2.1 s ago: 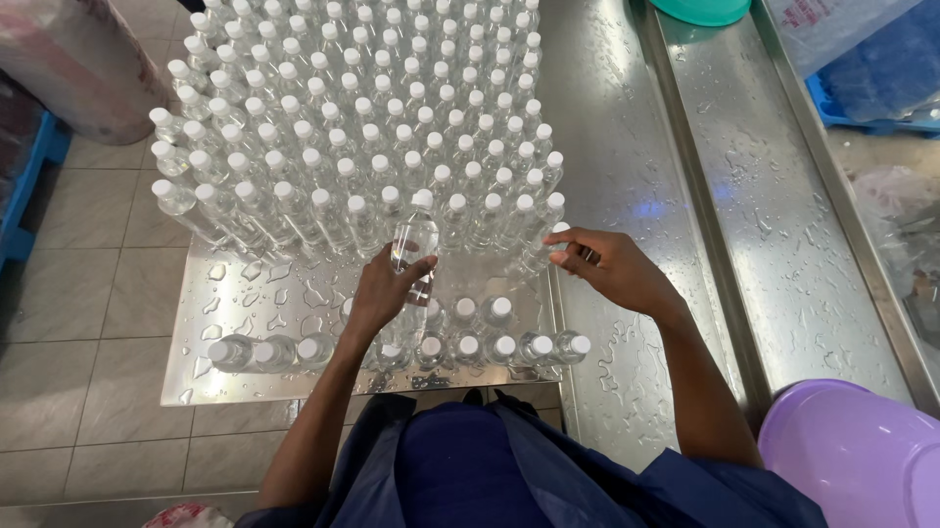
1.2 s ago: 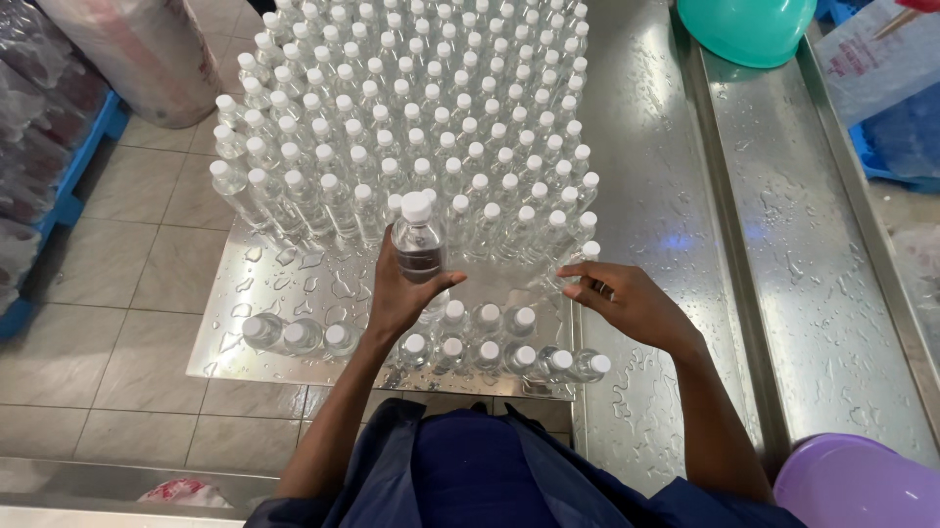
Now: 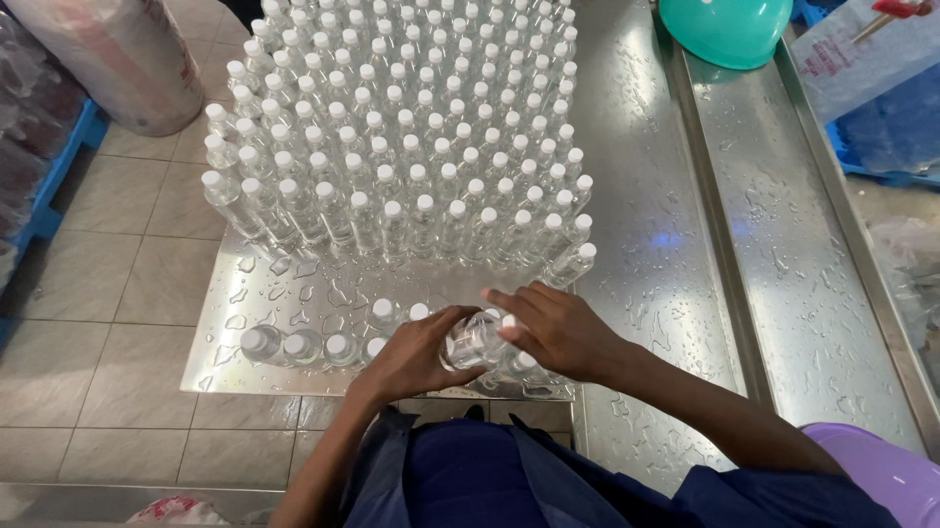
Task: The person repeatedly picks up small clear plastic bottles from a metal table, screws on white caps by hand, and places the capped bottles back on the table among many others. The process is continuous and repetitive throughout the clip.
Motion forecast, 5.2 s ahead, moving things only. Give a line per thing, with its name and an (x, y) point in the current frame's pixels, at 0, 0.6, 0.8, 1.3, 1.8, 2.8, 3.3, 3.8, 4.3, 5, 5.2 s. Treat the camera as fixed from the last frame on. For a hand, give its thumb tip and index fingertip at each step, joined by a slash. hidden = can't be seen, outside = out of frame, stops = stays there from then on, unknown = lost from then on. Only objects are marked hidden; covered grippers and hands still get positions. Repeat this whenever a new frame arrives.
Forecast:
clear plastic bottle with white cap: (470, 342) (488, 333) (493, 353) (503, 342) (500, 378) (550, 265) (557, 256) (540, 267) stops
clear plastic bottle with white cap: (522, 324) (522, 324) (522, 324) (522, 324) (522, 324) (522, 324) (522, 324) (522, 324) (526, 319) (554, 293) (543, 306)
left hand: (479, 375)/(481, 311) (488, 360)/(488, 301) (497, 391)/(498, 325) (501, 365)/(500, 305) (519, 407)/(521, 355) (551, 325)/(534, 211) (439, 306)/(395, 246) (417, 343)/(382, 290) (434, 342)/(405, 291) (507, 354)/(488, 284) (557, 365)/(531, 253)
right hand: (504, 330)/(484, 299) (515, 300)/(494, 296) (518, 350)/(501, 314) (521, 286)/(533, 320) (553, 366)/(519, 328) (570, 243)/(566, 221) (560, 233)/(564, 226) (543, 253)/(551, 245) (516, 319)/(518, 295) (541, 298)/(547, 274) (558, 297)/(552, 268)

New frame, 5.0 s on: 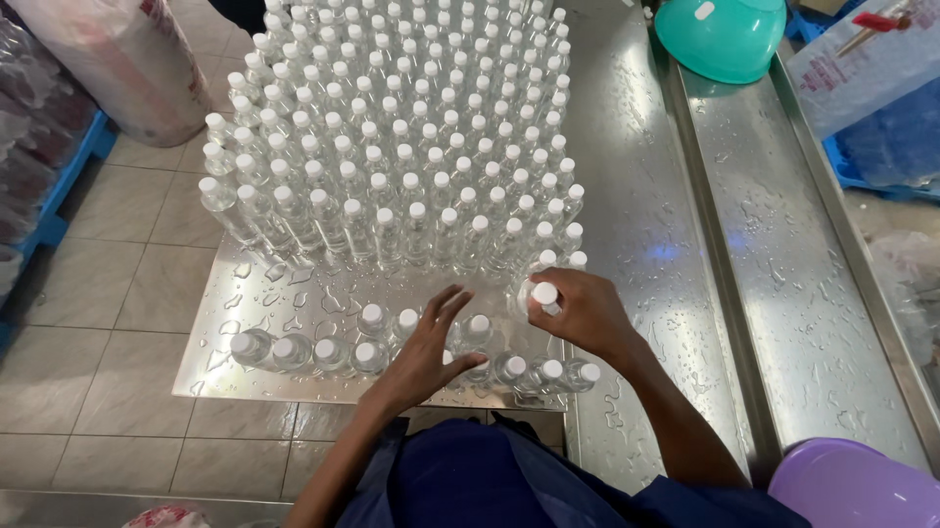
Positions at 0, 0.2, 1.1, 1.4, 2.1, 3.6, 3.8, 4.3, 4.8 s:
clear plastic bottle with white cap: (535, 301) (516, 311) (419, 294) (423, 294) (417, 292) (460, 360) (464, 357) (460, 375) (450, 403)
left hand: (489, 361)/(472, 292) (536, 372)/(512, 262) (442, 300)/(432, 298) (445, 301)/(436, 300) (456, 347)/(420, 277) (465, 402)/(462, 337) (458, 392)/(460, 329) (464, 417)/(462, 358) (437, 454)/(464, 411)
right hand: (525, 307)/(531, 284) (535, 303)/(530, 275) (559, 312)/(548, 297) (559, 316)/(550, 303) (531, 322)/(527, 297) (514, 347)/(482, 321) (519, 331)/(487, 315) (506, 349)/(478, 337) (511, 423)/(488, 372)

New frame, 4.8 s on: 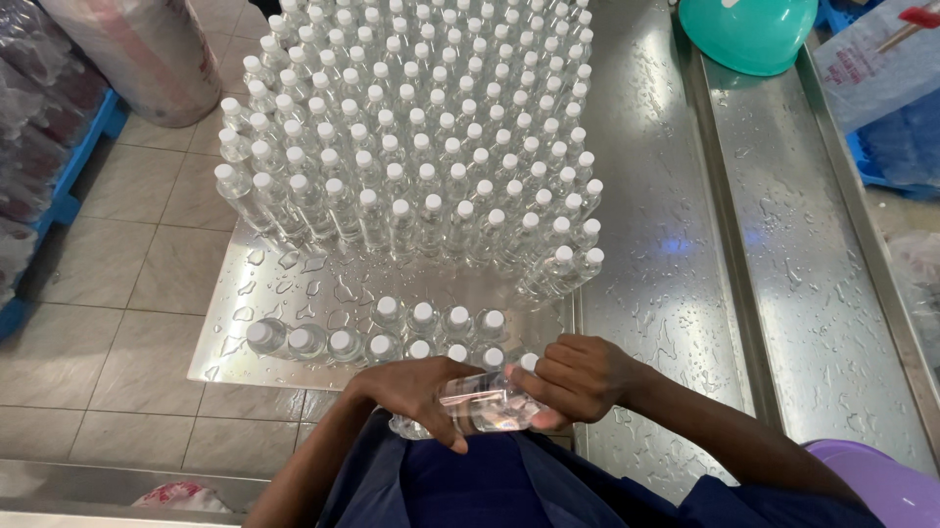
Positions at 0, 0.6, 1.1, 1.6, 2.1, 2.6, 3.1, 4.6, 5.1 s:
clear plastic bottle with white cap: (477, 403) (503, 332) (508, 352) (533, 272) (515, 273) stops
clear plastic bottle with white cap: (488, 326) (488, 326) (488, 326) (488, 326) (488, 326) (490, 319) (498, 311) (457, 358) (455, 357)
left hand: (459, 451)/(484, 408) (471, 370)/(482, 307) (493, 402)/(493, 332) (516, 313)/(503, 233) (420, 311)/(389, 256) (411, 330)/(384, 285) (484, 365)/(459, 294) (462, 413)/(466, 349) (460, 408)/(456, 342)
right hand: (535, 423)/(512, 371) (541, 289)/(521, 302) (558, 305)/(524, 311) (559, 253)/(547, 225) (519, 254)/(524, 241) (486, 326)/(489, 303) (503, 318)/(494, 288) (511, 348)/(492, 330) (503, 347)/(483, 305)

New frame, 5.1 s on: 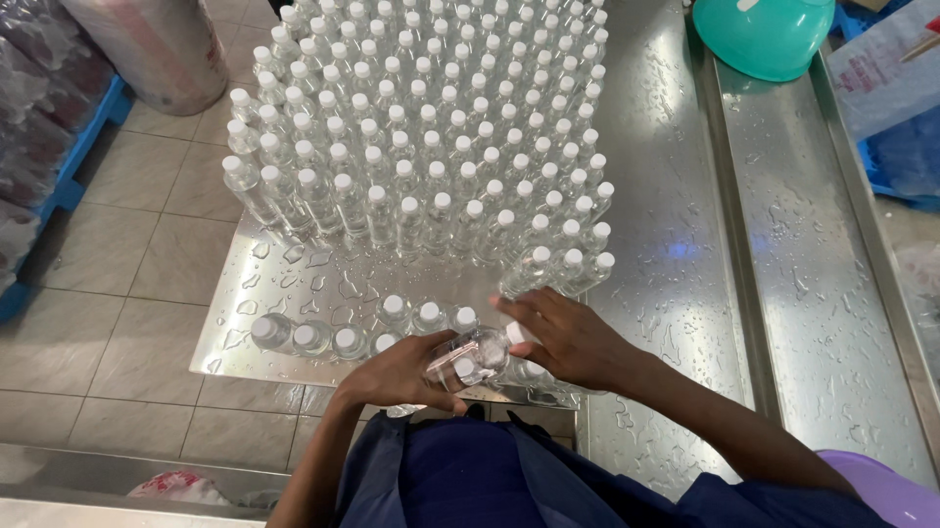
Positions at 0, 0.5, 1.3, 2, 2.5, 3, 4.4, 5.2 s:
clear plastic bottle with white cap: (466, 361) (481, 364) (468, 371) (487, 376) (511, 365) (511, 362) (478, 323) (484, 272)
left hand: (467, 410)/(464, 343) (468, 418)/(471, 358) (463, 436)/(467, 376) (473, 426)/(473, 360) (485, 412)/(482, 346) (482, 408)/(475, 366) (490, 378)/(482, 318) (390, 341)/(346, 294)
right hand: (512, 349)/(493, 307) (518, 363)/(498, 318) (514, 371)/(487, 338) (515, 369)/(496, 331) (532, 325)/(504, 324) (527, 338)/(500, 311) (505, 307)/(493, 283) (497, 256)/(504, 246)

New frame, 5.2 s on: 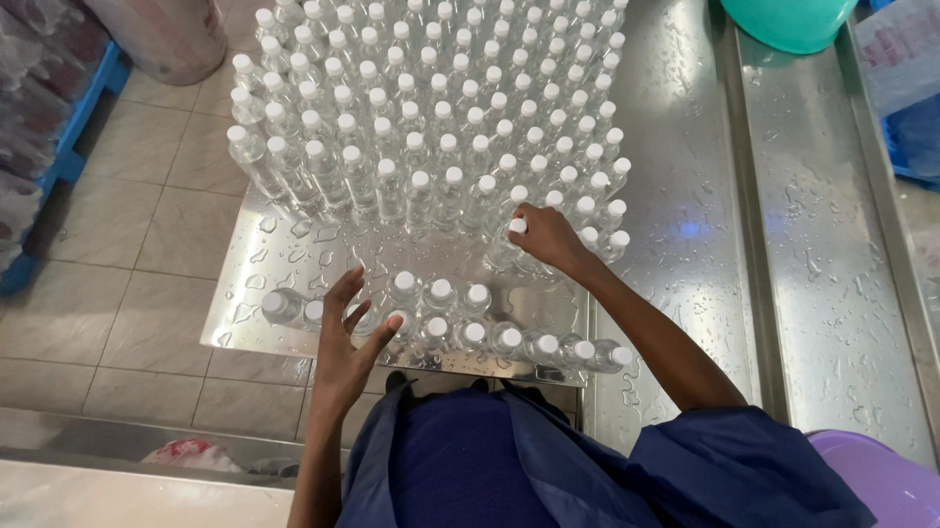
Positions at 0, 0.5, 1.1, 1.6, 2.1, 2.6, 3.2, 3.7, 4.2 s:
clear plastic bottle with white cap: (504, 249) (532, 248) stops
clear plastic bottle with white cap: (474, 302) (476, 297) (522, 315) (508, 327) (504, 336) (491, 316) (477, 310) (462, 300) (434, 278)
left hand: (404, 319)/(358, 270) (420, 312)/(385, 267) (527, 373)/(503, 252) (508, 366)/(499, 302) (504, 381)/(498, 328) (491, 363)/(486, 304) (481, 363)/(483, 290) (467, 333)/(437, 282) (447, 318)/(406, 273)
right hand: (509, 234)/(516, 223) (469, 307)/(467, 286) (529, 315)/(520, 282) (544, 290)/(521, 268) (542, 301)/(517, 286) (542, 293)/(514, 264) (550, 275)/(520, 220) (545, 267)/(532, 230) (557, 275)/(554, 258)

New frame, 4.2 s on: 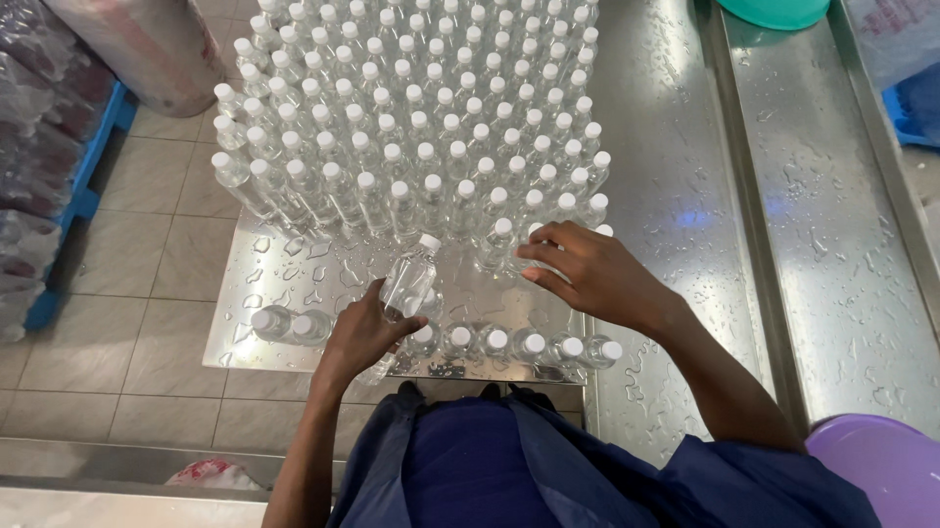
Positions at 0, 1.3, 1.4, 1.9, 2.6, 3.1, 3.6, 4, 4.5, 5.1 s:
clear plastic bottle with white cap: (405, 286) (435, 293) (435, 293) (417, 280) (459, 332) (463, 359) (471, 336) (469, 348) (471, 363) (473, 360)
left hand: (428, 324)/(389, 284) (445, 334)/(431, 294) (446, 329)/(430, 292) (455, 333)/(420, 268) (461, 378)/(454, 314) (476, 407)/(479, 355) (480, 376)/(460, 318) (479, 389)/(463, 328) (485, 407)/(470, 347) (488, 404)/(474, 349)
right hand: (527, 274)/(525, 258) (470, 256)/(462, 227) (481, 243)/(473, 219) (499, 246)/(489, 222) (491, 319)/(465, 305) (509, 362)/(486, 336) (497, 294)/(480, 286) (495, 321)/(480, 299) (500, 343)/(476, 322) (498, 336)/(480, 317)

